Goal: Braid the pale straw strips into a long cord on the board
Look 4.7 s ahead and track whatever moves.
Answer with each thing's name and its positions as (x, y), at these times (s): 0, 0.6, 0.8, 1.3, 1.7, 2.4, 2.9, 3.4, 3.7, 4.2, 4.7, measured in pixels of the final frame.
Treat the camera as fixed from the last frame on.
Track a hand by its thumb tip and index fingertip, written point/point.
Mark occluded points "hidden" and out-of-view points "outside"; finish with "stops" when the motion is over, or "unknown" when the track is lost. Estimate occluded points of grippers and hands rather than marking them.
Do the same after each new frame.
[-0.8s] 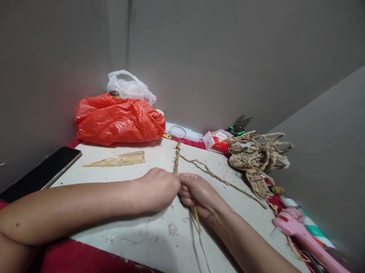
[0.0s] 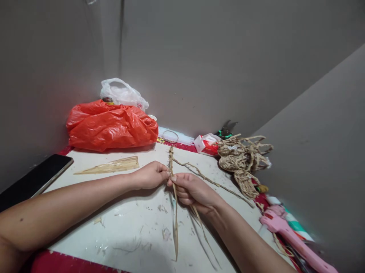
wide pale straw strip: (111, 166) (111, 166) (111, 166) (111, 166) (111, 166) (111, 166) (114, 167) (133, 172) (138, 180) (138, 191) (140, 195)
left hand: (172, 176)/(169, 185) (173, 180)/(166, 187) (174, 180)/(166, 186) (179, 181)/(167, 184) (177, 181)/(166, 182) (171, 179)/(168, 186) (135, 157)/(132, 155) (156, 162)/(159, 155) (163, 172)/(167, 167) (170, 179)/(166, 173) (170, 178)/(167, 171)
right hand: (171, 177)/(171, 185) (172, 187)/(178, 194) (171, 182)/(176, 193) (163, 193)/(168, 212) (173, 170)/(173, 181) (172, 178)/(184, 191) (174, 176)/(187, 190) (174, 176)/(184, 190) (172, 176)/(173, 190) (170, 175)/(169, 189) (169, 176)/(183, 188)

